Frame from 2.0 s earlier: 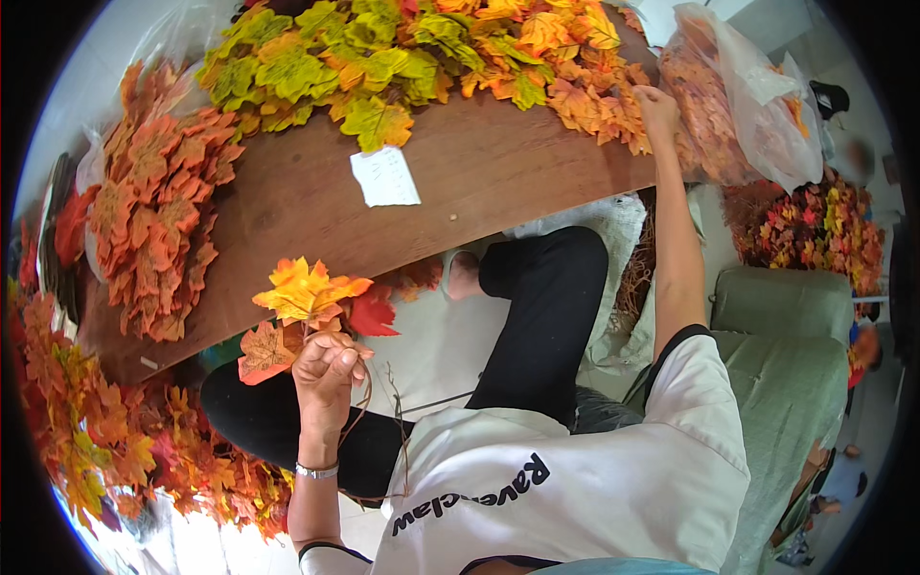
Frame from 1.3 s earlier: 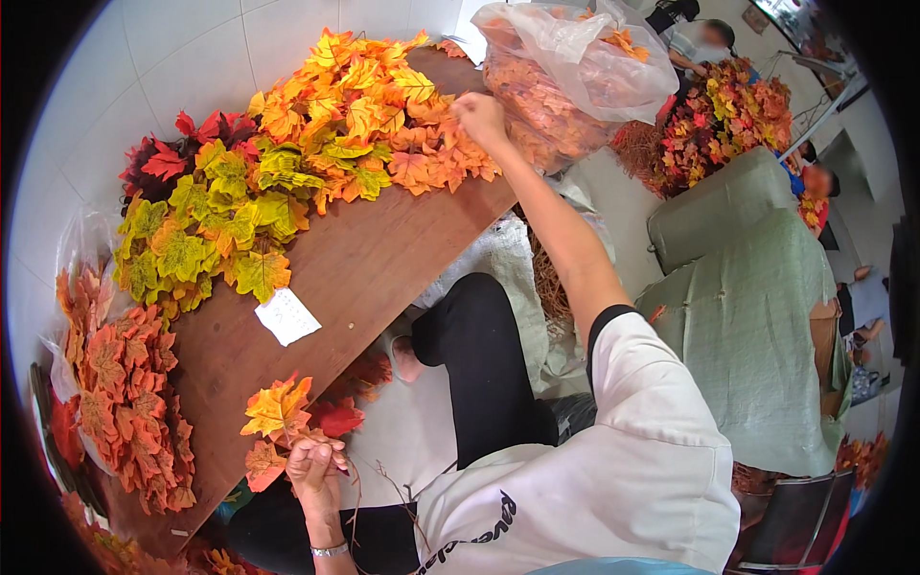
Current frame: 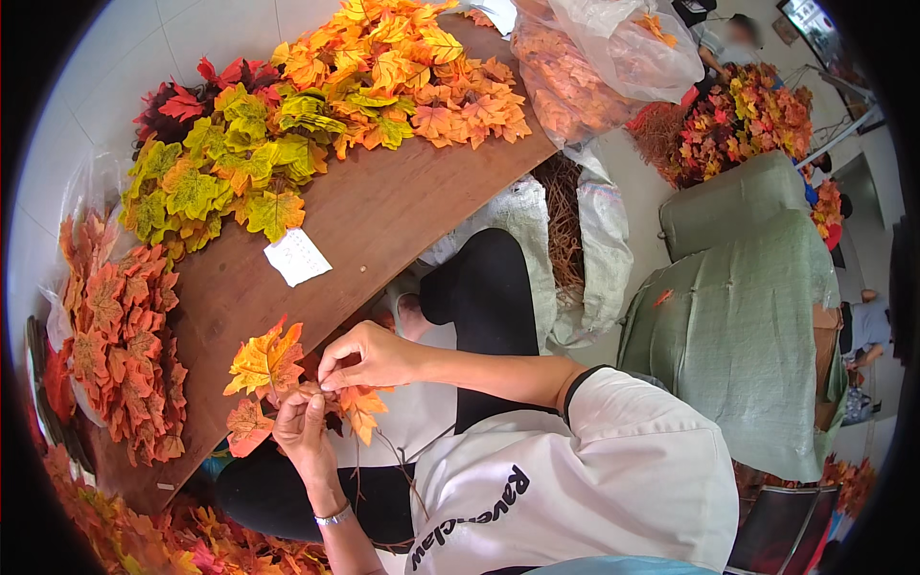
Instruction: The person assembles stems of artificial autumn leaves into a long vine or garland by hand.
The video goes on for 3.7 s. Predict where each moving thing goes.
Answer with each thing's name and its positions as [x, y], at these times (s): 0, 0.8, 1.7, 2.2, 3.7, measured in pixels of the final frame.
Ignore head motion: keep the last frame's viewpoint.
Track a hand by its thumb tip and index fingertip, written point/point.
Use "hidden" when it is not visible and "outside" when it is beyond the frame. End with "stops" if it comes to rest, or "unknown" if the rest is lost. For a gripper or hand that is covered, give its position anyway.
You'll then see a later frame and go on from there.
brown vine stem with autumn leaves: [290, 400] [284, 396] [283, 396] [284, 396] [277, 384]
right hand: [331, 388]/[330, 384] [327, 399]/[324, 392] [324, 405]/[322, 398] [325, 402]/[322, 398] [325, 396]/[324, 392]

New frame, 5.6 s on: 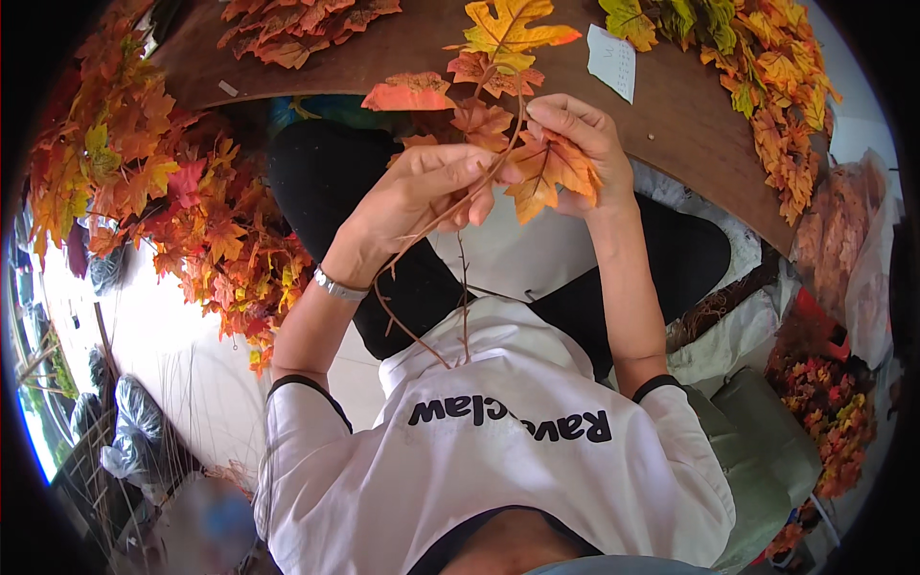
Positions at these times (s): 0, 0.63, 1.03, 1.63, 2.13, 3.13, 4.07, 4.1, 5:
brown vine stem with autumn leaves: [489, 144] [485, 142] [499, 152] [507, 125] [488, 121] [465, 95] [463, 105] [460, 104] [489, 95]
golden-orange veined leaf sprig: [551, 170] [529, 169] [536, 167] [552, 143] [531, 142] [483, 71] [480, 74] [479, 75] [458, 47]
red and purple leaf sprig: hidden hidden hidden hidden hidden hidden outside outside [573, 214]
left hand: [482, 158]/[508, 180] [473, 221]/[480, 223] [505, 216]/[512, 217] [536, 173]/[537, 170] [523, 171]/[524, 171] [508, 147]/[499, 141] [514, 146]/[502, 140] [513, 143]/[501, 139] [509, 115]/[514, 119]
right hand: [543, 110]/[532, 111] [509, 109]/[502, 111] [519, 113]/[513, 116] [532, 96]/[522, 101] [518, 107]/[500, 103] outside unknown

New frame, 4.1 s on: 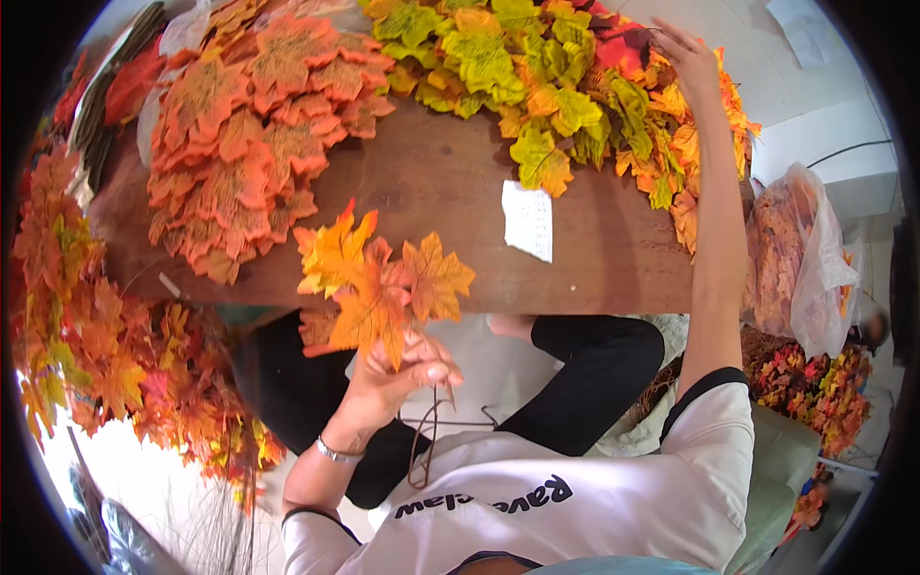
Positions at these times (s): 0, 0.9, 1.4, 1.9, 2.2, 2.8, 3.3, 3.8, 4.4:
brown vine stem with autumn leaves: [391, 333] [415, 330] [417, 335] [419, 334] [419, 327] [414, 327] [402, 322] [382, 313] [396, 316]
golden-orange veined leaf sprig: [402, 298] [379, 288] [383, 293] [383, 295] [397, 290] [396, 289] [380, 288] [312, 260] [372, 243]
red and purple leaf sprig: [622, 50] [507, 390] [502, 396] [502, 397] [502, 396] [516, 392] [507, 366] [474, 311] [485, 330]
left hand: [444, 365]/[433, 363] [436, 347]/[441, 347] [437, 354]/[441, 352] [437, 354]/[440, 353] [445, 358]/[444, 354] [437, 365]/[435, 358] [436, 362]/[436, 358] [412, 352]/[413, 345] [423, 357]/[420, 342]
right hand: [667, 36]/[659, 25] [476, 358]/[464, 340] [466, 363]/[468, 326] [463, 362]/[466, 330] [462, 365]/[465, 334] [456, 372]/[455, 336] [446, 341]/[445, 314] [383, 274]/[379, 253] outside

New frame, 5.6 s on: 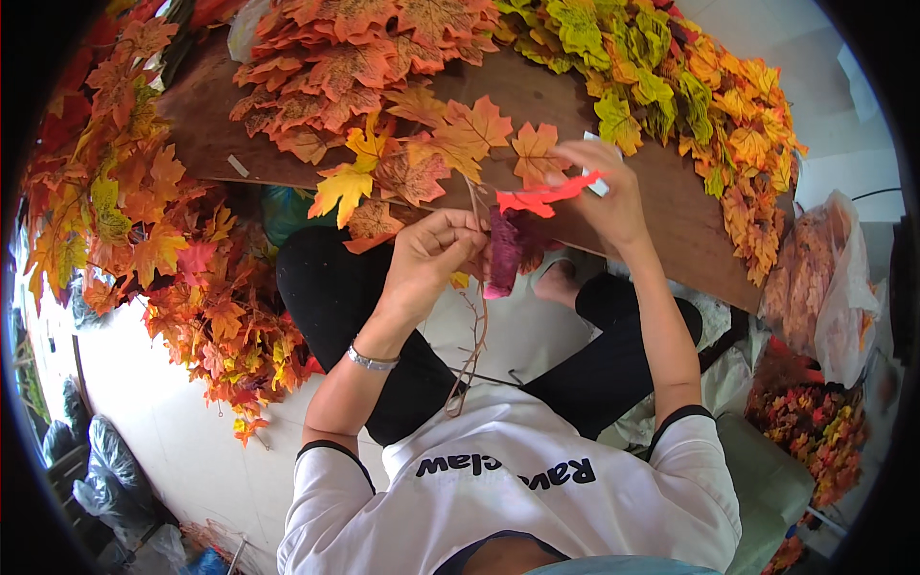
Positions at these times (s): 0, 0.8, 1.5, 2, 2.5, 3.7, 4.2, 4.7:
golden-orange veined leaf sprig: [453, 132] [437, 135] [390, 147] [381, 152] [386, 162] [390, 152] [403, 156] [413, 155]
red and purple leaf sprig: [520, 223] [533, 217] [525, 177] [519, 178] [525, 194] [534, 173] [550, 196] [570, 202]
salmon-orange leaf sprig: [539, 155] [625, 350] [512, 275] [512, 278] [505, 283] [531, 242] [548, 294] [545, 289]
left hand: [477, 235]/[482, 229] [483, 226]/[482, 222] [472, 228]/[477, 222] [472, 227]/[477, 220] [476, 233]/[477, 229] [490, 293]/[499, 293] [497, 313]/[503, 300] [499, 310]/[504, 301]
right hand: [557, 181]/[556, 152] [629, 275]/[642, 294] [508, 237]/[503, 228] [510, 239]/[507, 231] [506, 238]/[504, 233] [507, 198]/[493, 196] outside outside

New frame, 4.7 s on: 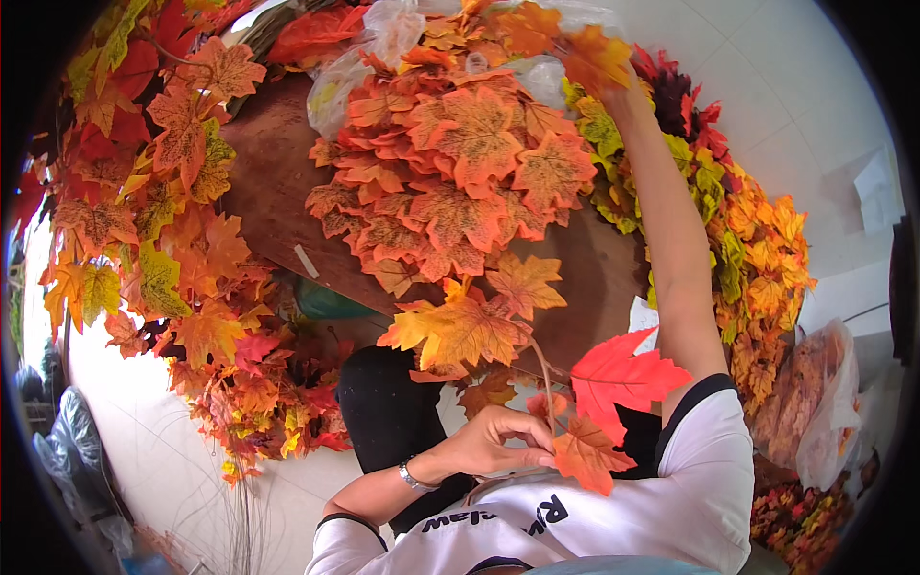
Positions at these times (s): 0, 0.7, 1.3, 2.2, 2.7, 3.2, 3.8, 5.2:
brown vine stem with autumn leaves: [543, 374] [546, 357] [559, 388] [557, 386] [560, 388] stops
golden-orange veined leaf sprig: [489, 312] [492, 285] [522, 310] [521, 308] [521, 311] [516, 315] [522, 313] [526, 317]
red and purple leaf sprig: [618, 381] [602, 314] [611, 339] [610, 339] [613, 343] stops
salmon-orange leaf sprig: [586, 450] [583, 373] [595, 400] [594, 404] [597, 409] stops
yellow-orange leaf sprig: [575, 46] [607, 455] [573, 455] [573, 456] [572, 457] [569, 457] [570, 459] [577, 460]
left hand: [547, 463]/[551, 455] [558, 385]/[556, 386] [570, 407]/[566, 407] [568, 409]/[565, 408] [570, 416]/[565, 413] stops
right hand: [575, 37]/[565, 43] [608, 418]/[605, 413] [582, 423]/[582, 413] [583, 426]/[584, 410] [583, 425]/[585, 408] [581, 428]/[583, 414] stops

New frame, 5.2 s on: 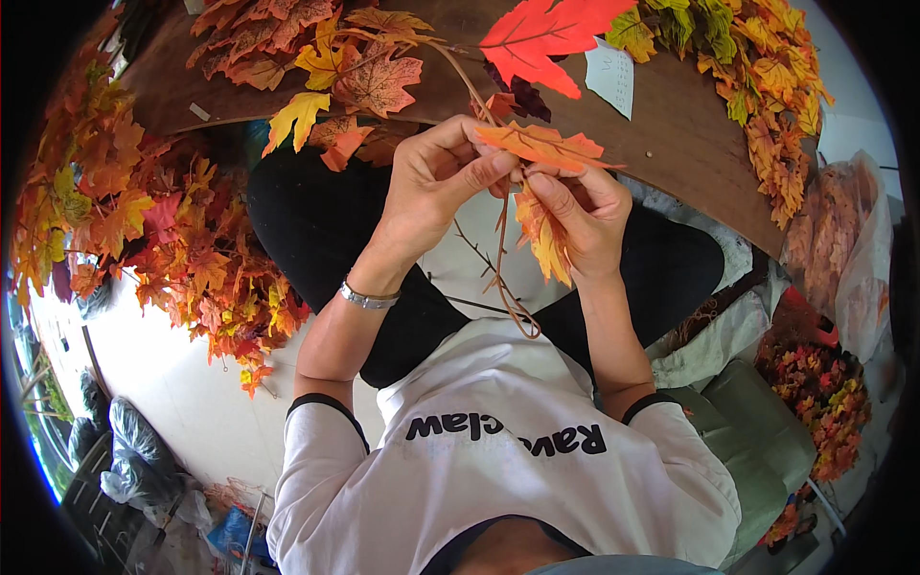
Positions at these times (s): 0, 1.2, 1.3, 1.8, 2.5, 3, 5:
brown vine stem with autumn leaves: [482, 122] [484, 128] [487, 128] [492, 136] [493, 134] [486, 132] [489, 203]
golden-orange veined leaf sprig: [385, 26] [388, 32] [388, 34] [385, 46] [393, 31] [390, 29] [417, 74]
red and purple leaf sprig: [539, 49] [542, 57] [545, 57] [558, 63] [549, 78] [544, 72] [526, 112]
salmon-orange leaf sprig: [543, 145] [547, 158] [553, 163] [557, 176] [549, 158] [546, 154] [504, 164]
left hand: [509, 156]/[506, 159] [513, 171]/[516, 163] [518, 175]/[518, 165] [515, 175]/[515, 173] [506, 157]/[494, 166] [496, 145]/[492, 163] [560, 291]/[559, 285]
right hand: [538, 183]/[533, 163] [539, 190]/[535, 166] [539, 190]/[534, 164] [540, 185]/[532, 160] [517, 183]/[512, 151] [533, 173]/[511, 173] [521, 191]/[517, 191]

